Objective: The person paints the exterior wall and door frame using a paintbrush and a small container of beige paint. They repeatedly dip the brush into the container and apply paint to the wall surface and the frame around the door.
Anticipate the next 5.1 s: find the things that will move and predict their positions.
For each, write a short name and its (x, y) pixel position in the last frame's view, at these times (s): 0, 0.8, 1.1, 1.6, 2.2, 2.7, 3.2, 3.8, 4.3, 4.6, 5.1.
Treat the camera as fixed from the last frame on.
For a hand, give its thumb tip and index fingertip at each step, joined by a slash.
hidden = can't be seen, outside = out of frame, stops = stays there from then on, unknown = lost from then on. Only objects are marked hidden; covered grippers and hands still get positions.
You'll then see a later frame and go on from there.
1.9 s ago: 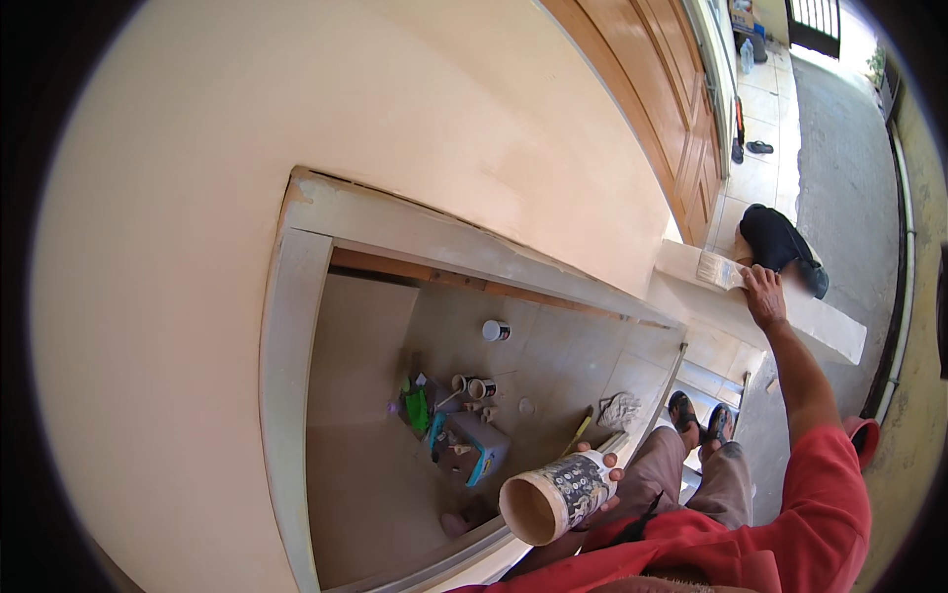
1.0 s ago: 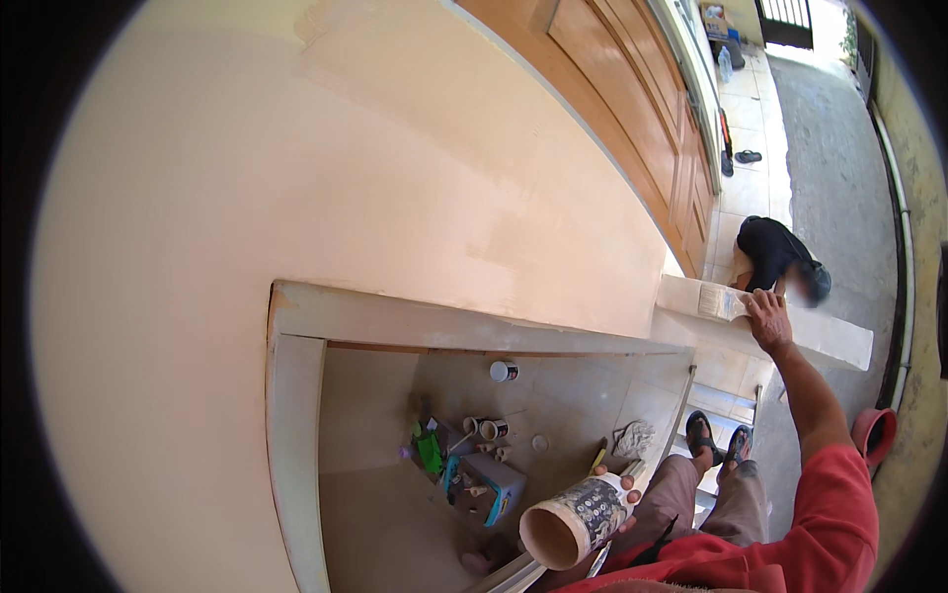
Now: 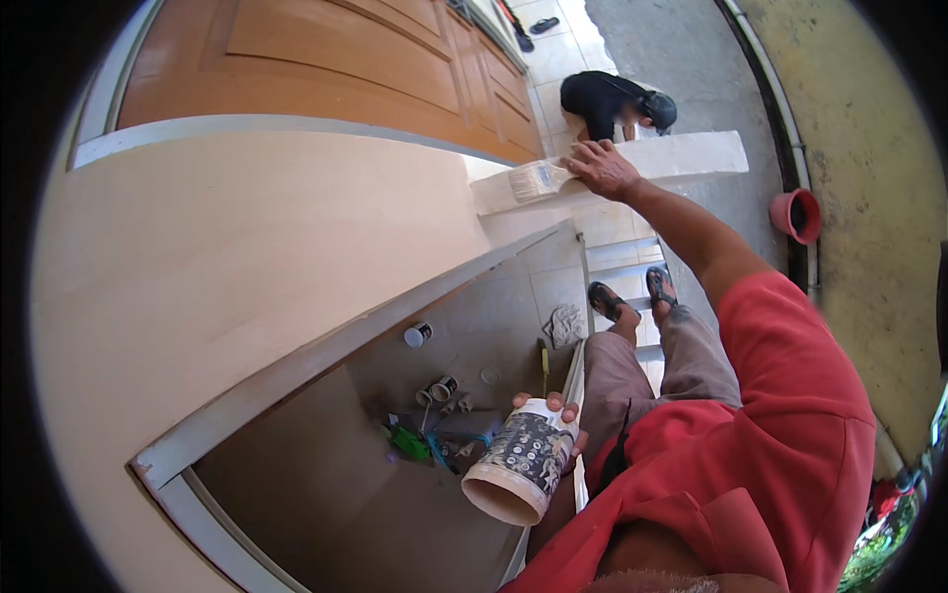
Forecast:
small paint container with black label: (521, 463) (517, 475) (516, 474) (515, 483) (511, 486) (517, 464) (502, 465) (489, 459) (481, 464) stops
paintbrush with orange-tipped handle: (547, 178) (592, 260) (614, 281) (609, 215) (577, 258) (522, 373) (507, 324) (101, 144) (153, 103) (201, 132) (182, 145)
left hand: (510, 429)/(516, 403) (507, 446)/(511, 424) (505, 445)/(509, 426) (498, 461)/(505, 438) (496, 472)/(503, 452) (493, 468)/(509, 445) (485, 466)/(504, 443) (468, 462)/(478, 435) (463, 466)/(471, 436) (465, 459)/(473, 431) (471, 461)/(477, 429)
right hand: (585, 179)/(573, 165) (614, 278)/(615, 275) (627, 299)/(643, 299) (627, 237)/(638, 233) (587, 294)/(592, 291) (533, 411)/(517, 399) (540, 358)/(554, 332) (138, 124)/(124, 99) (189, 91)/(174, 82) (244, 122)/(224, 115) (244, 135)/(226, 121)

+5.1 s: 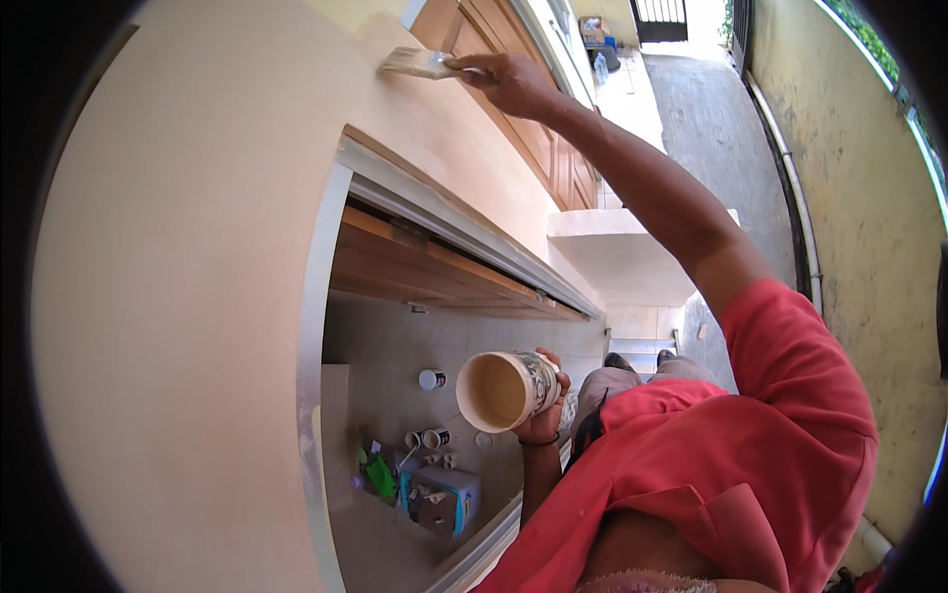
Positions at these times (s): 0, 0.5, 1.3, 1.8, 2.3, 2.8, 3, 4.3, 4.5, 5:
small paint container with black label: (507, 390) (514, 385) (518, 383) (511, 392) (520, 386) (527, 386) (528, 385) stops
paintbrush with orange-tipped handle: (431, 65) (555, 202) (466, 144) (577, 252) (453, 126) (422, 121) (489, 179) (506, 174) (414, 103) (454, 130)
left hand: (496, 385)/(513, 352) (505, 373)/(520, 346) (510, 370)/(526, 342) (510, 372)/(525, 346) (516, 372)/(529, 344) (524, 370)/(537, 345) (526, 367)/(539, 343) stops
right hand: (471, 83)/(459, 72) (572, 217)/(581, 219) (483, 156)/(496, 162) (583, 260)/(596, 262) (465, 144)/(478, 150) (453, 137)/(463, 144) (506, 187)/(517, 187) (522, 186)/(530, 201) (437, 120)/(446, 138) (472, 132)/(489, 151)

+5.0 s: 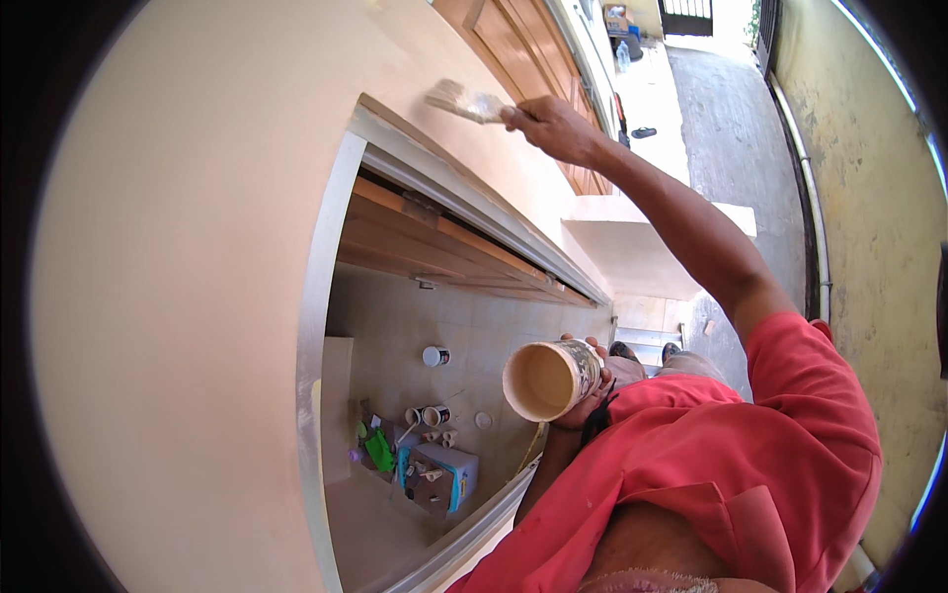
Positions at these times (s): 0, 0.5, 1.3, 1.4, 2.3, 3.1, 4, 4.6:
small paint container with black label: (551, 380) (551, 379) (551, 378) (551, 379) (551, 382) (546, 383) (521, 398) (521, 399)
paintbrush with orange-tipped handle: (477, 107) (484, 128) (480, 89) (446, 47) (440, 95) (431, 48) (647, 319) (653, 301)
left hand: (545, 359)/(563, 335) (546, 361)/(563, 335) (546, 360)/(563, 336) (545, 362)/(562, 338) (546, 364)/(562, 339) (544, 368)/(559, 342) (526, 374)/(539, 348) (529, 372)/(540, 347)
right hand: (498, 109)/(513, 131) (496, 131)/(520, 143) (501, 96)/(509, 97) (475, 62)/(482, 65) (464, 123)/(474, 115) (457, 65)/(463, 57) (653, 336)/(659, 332) (662, 327)/(667, 327)

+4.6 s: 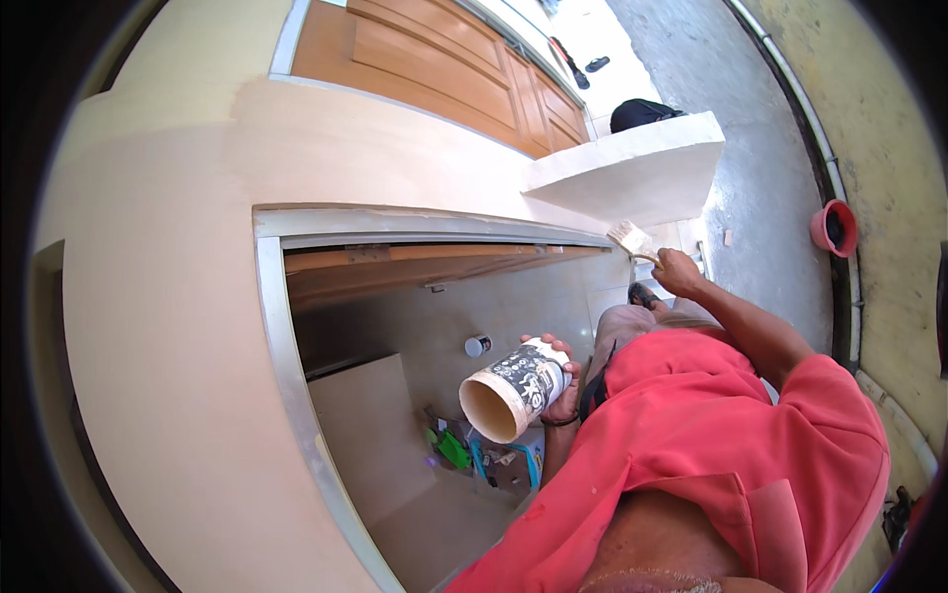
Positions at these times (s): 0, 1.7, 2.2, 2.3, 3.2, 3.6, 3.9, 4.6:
small paint container with black label: (514, 393) (503, 356) (506, 349) (503, 352) (507, 361) (512, 365) (500, 386) (509, 365)
paintbrush with orange-tipped handle: (638, 246) (655, 242) (775, 369) (768, 375) hidden hidden (769, 346) (607, 259)
left hand: (515, 365)/(518, 339) (501, 349)/(514, 313) (501, 334)/(518, 299) (498, 337)/(514, 301) (506, 346)/(518, 320) (507, 354)/(521, 325) (498, 371)/(507, 345) (497, 359)/(512, 330)
right hand: (655, 270)/(662, 268) (675, 267)/(683, 264) (755, 381)/(756, 400) (750, 386)/(750, 404) (751, 417)/(753, 417) (764, 400)/(764, 404) (761, 367)/(762, 371) (629, 291)/(615, 267)

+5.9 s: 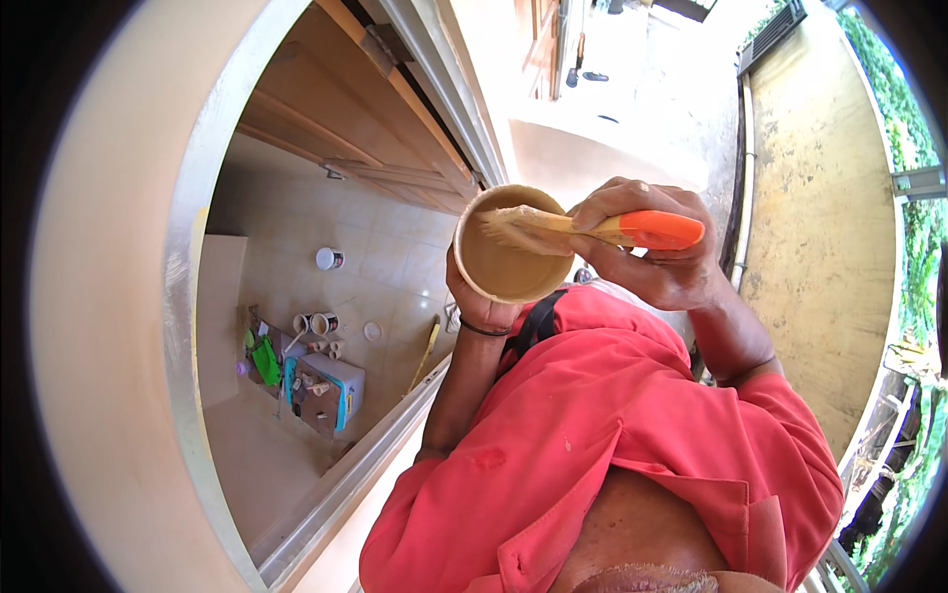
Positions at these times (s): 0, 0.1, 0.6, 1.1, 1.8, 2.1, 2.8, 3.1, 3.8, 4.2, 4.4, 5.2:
small paint container with black label: (512, 245) (517, 245) (519, 246) (510, 244) (492, 237) (478, 247) (417, 344) (424, 348) (413, 355) (415, 352) (415, 353) hidden
paintbrush with orange-tipped handle: (585, 228) (580, 229) (586, 226) (601, 207) (590, 258) (565, 251) outside outside outside outside outside outside
left hand: (455, 238)/(489, 210) (453, 237)/(487, 211) (451, 239)/(488, 212) (451, 238)/(489, 207) (451, 239)/(497, 211) (456, 244)/(493, 219) (416, 316)/(432, 294) (425, 315)/(439, 296) (418, 318)/(430, 295) stops
right hand: (583, 243)/(585, 224) (574, 246)/(575, 227) (589, 239)/(586, 218) (658, 184)/(641, 175) (654, 273)/(652, 249) (624, 262)/(629, 239) outside outside outside outside outside outside

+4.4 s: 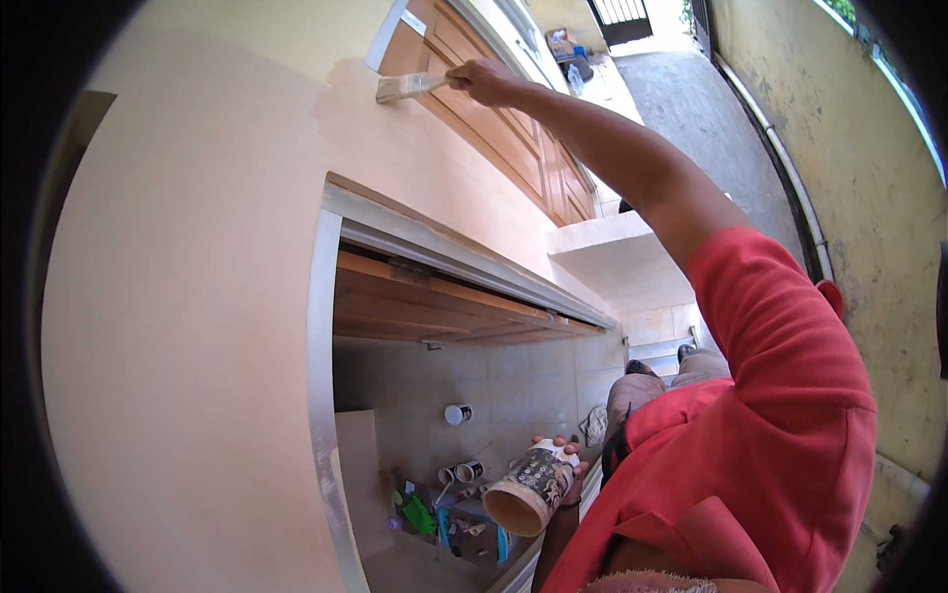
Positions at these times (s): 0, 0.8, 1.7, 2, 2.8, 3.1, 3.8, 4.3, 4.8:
paintbrush with orange-tipped handle: (419, 85) (445, 98) (454, 83) (524, 147) (418, 54) (351, 24) (370, 42) (432, 62) (474, 122)
right hand: (458, 81)/(456, 81) (468, 75)/(463, 79) (488, 67)/(485, 70) (532, 130)/(532, 135) (427, 31)/(427, 30) (393, 12)/(393, 16) (412, 47)/(410, 44) (458, 61)/(458, 56) (497, 130)/(495, 127)

